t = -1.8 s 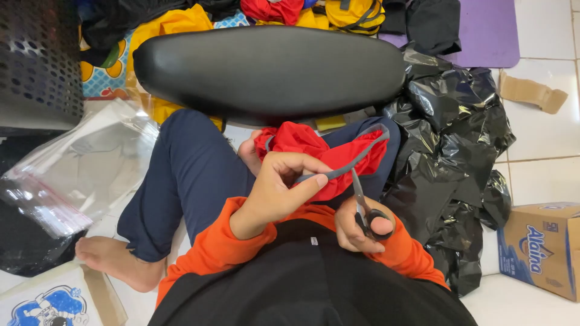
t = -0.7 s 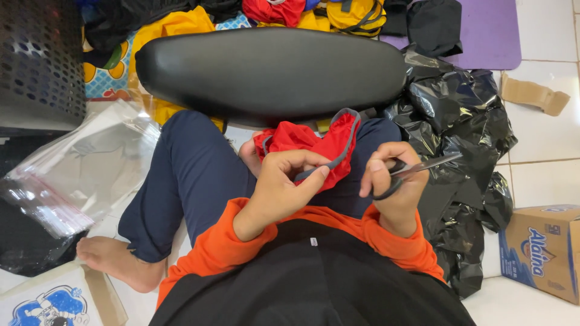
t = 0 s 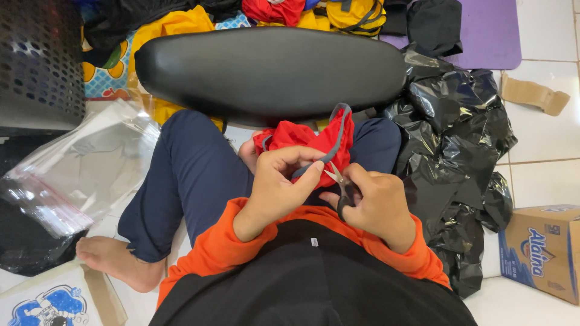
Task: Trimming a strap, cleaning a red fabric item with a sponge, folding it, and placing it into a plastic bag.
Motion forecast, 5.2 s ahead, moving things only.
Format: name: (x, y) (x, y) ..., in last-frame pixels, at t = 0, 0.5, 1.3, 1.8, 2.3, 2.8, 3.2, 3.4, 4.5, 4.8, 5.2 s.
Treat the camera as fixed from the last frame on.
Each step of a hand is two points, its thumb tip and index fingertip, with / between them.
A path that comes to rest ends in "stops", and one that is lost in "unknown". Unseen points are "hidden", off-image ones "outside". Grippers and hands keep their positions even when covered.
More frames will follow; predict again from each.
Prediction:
red seat cover with gray trim: (310, 141) (307, 141) (307, 142) (311, 144) (311, 145) (310, 148) (313, 152) (312, 153) (338, 134) (306, 145) (277, 140)
black-handled scissors: (343, 186) (343, 180) (358, 181) (358, 185) (384, 183) (425, 161) (398, 149) (384, 137) (476, 175) (383, 184) (354, 158)
left hand: (321, 165)/(327, 155) (321, 164)/(325, 155) (323, 166)/(324, 156) (325, 175)/(335, 158) (324, 179)/(337, 165) (326, 178)/(335, 167) (317, 173)/(321, 161) (304, 177)/(307, 172) (273, 157)/(269, 156) (343, 185)/(325, 134) (320, 168)/(318, 153)
right hand: (323, 195)/(346, 183) (327, 191)/(347, 180) (336, 185)/(346, 179) (331, 168)/(336, 163) (349, 174)/(352, 162) (409, 138)/(406, 138) (366, 140)/(384, 113) (355, 133)/(365, 103) (466, 133)/(488, 148) (348, 155)/(370, 154) (320, 168)/(320, 139)

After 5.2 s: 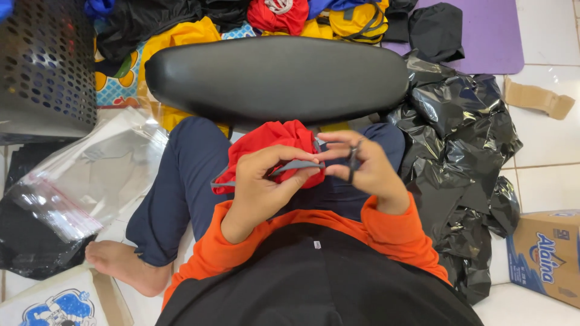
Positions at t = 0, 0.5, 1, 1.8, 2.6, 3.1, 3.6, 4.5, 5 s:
red seat cover with gray trim: (276, 145) (316, 178) (323, 174) (334, 167) (311, 179) (307, 181) (301, 177) (314, 187) (318, 170)
black-handled scissors: (353, 161) (412, 171) (450, 170) (409, 165) (374, 177) (382, 181) (366, 188) (387, 154) (413, 152)
left hand: (319, 171)/(316, 157) (266, 145)/(263, 137) (254, 147)/(249, 140) (337, 181)/(311, 129) (295, 159)/(304, 170) (283, 160)/(293, 169) (281, 151)/(291, 155) (330, 190)/(326, 140) (322, 186)/(334, 168)
right hand: (320, 172)/(319, 143) (382, 195)/(383, 156) (409, 188)/(426, 158) (370, 180)/(377, 153) (336, 198)/(344, 157) (339, 188)/(352, 164) (322, 202)/(334, 170) (353, 168)/(367, 143) (407, 169)/(379, 149)

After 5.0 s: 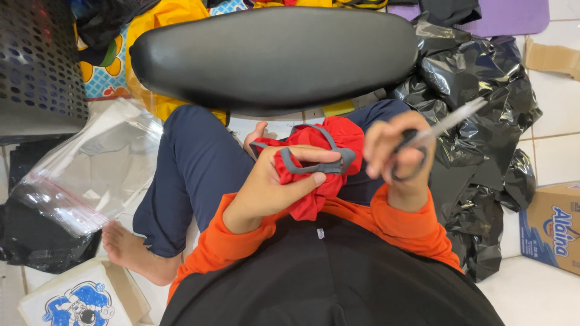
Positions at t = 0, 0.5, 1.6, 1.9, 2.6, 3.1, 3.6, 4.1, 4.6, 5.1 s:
black-handled scissors: (426, 138) (368, 204) (354, 197) (352, 197) (351, 195) (394, 195) (385, 189) (370, 188) (372, 184) (380, 183)
left hand: (322, 181)/(335, 160) (317, 190)/(330, 161) (324, 198)/(339, 173) (321, 194)/(336, 171) (323, 195)/(337, 171) (324, 183)/(341, 154) (324, 180)/(337, 151) (324, 179)/(335, 149) (329, 174)/(336, 162) (329, 164)/(331, 154)
right hand: (418, 158)/(387, 133) (392, 230)/(353, 232) (383, 213)/(362, 228) (375, 215)/(357, 227) (374, 214)/(357, 224) (359, 200)/(368, 177) (350, 174)/(356, 175) (340, 170)/(342, 157) (342, 162)/(345, 159) (347, 174)/(352, 164)

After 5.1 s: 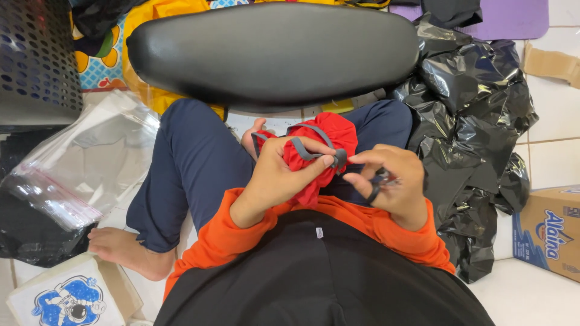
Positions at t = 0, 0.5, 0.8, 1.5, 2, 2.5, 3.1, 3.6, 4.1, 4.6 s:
red seat cover with gray trim: (313, 152) (315, 149) (316, 148) (311, 139) (305, 149) (306, 150) (307, 152) (306, 152) (325, 159) (320, 154)
black-handled scissors: (381, 181) (359, 176) (357, 179) (385, 163) (340, 177) (341, 175) (352, 180) (371, 157) (407, 154) (415, 172)
left hand: (329, 161)/(332, 151) (335, 150)/(339, 151) (334, 151)/(339, 146) (314, 171)/(342, 167) (316, 158)/(331, 147) (315, 158)/(329, 146) (313, 158)/(328, 134) (311, 151)/(307, 97) (317, 178)/(323, 179) (317, 176)/(328, 174)
right hand: (347, 171)/(352, 161) (333, 164)/(337, 157) (332, 160)/(333, 159) (347, 156)/(350, 155) (324, 194)/(345, 179) (327, 190)/(344, 175) (328, 194)/(344, 176) (334, 163)/(340, 143) (362, 151)/(379, 138) (380, 197)/(366, 158)

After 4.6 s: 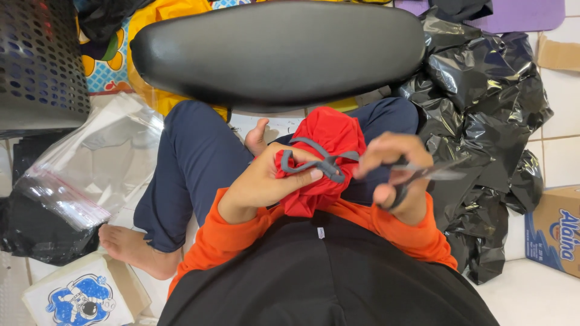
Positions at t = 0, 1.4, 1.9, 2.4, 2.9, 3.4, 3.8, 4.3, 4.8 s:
red seat cover with gray trim: (319, 156) (307, 150) (306, 150) (307, 151) (314, 155) (330, 157) (351, 145) (304, 152) (292, 143)
black-handled scissors: (417, 175) (345, 169) (345, 168) (360, 180) (367, 186) (394, 153) (445, 178) (425, 162) (343, 163)
left hand: (317, 177)/(328, 176) (318, 163)/(320, 167) (316, 160)/(318, 169) (315, 160)/(323, 161) (319, 172)/(327, 171) (311, 181)/(312, 130) (273, 144)/(276, 113) (249, 123)/(258, 126) (283, 150)/(296, 143)
right hand: (380, 201)/(367, 159) (345, 174)/(353, 163) (334, 178)/(350, 163) (337, 211)/(344, 166) (333, 194)/(340, 171) (387, 152)/(382, 136) (406, 157)/(428, 145) (375, 181)/(385, 148) (314, 172)/(319, 146)

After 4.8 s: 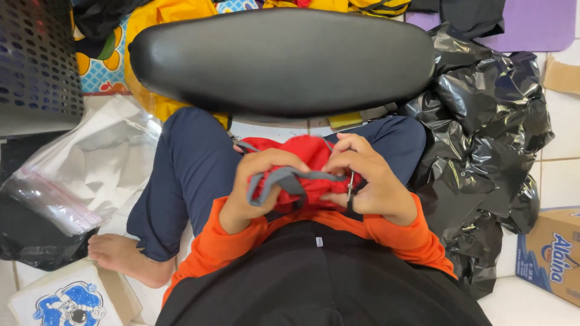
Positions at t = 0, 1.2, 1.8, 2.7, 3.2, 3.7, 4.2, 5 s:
red seat cover with gray trim: (299, 170) (276, 80) (269, 83) (256, 91) (256, 88) (248, 83) (266, 63) (225, 45)
black-handled scissors: (351, 190) (394, 136) (303, 135) hidden hidden hidden (282, 148) (282, 148)
left hand: (290, 182)/(303, 171) (259, 149)/(253, 108) (310, 133)/(315, 120) (299, 139)/(290, 137) (291, 132)/(282, 129) (268, 114)/(277, 124) (192, 55)/(201, 51) (119, 103)/(141, 95)
right hand: (320, 197)/(326, 171) (395, 157)/(398, 117) (308, 158)/(310, 135) (296, 109)/(300, 103) (289, 118)/(302, 103) (316, 105)/(325, 103) (385, 55)/(389, 42) (340, 88)/(351, 82)

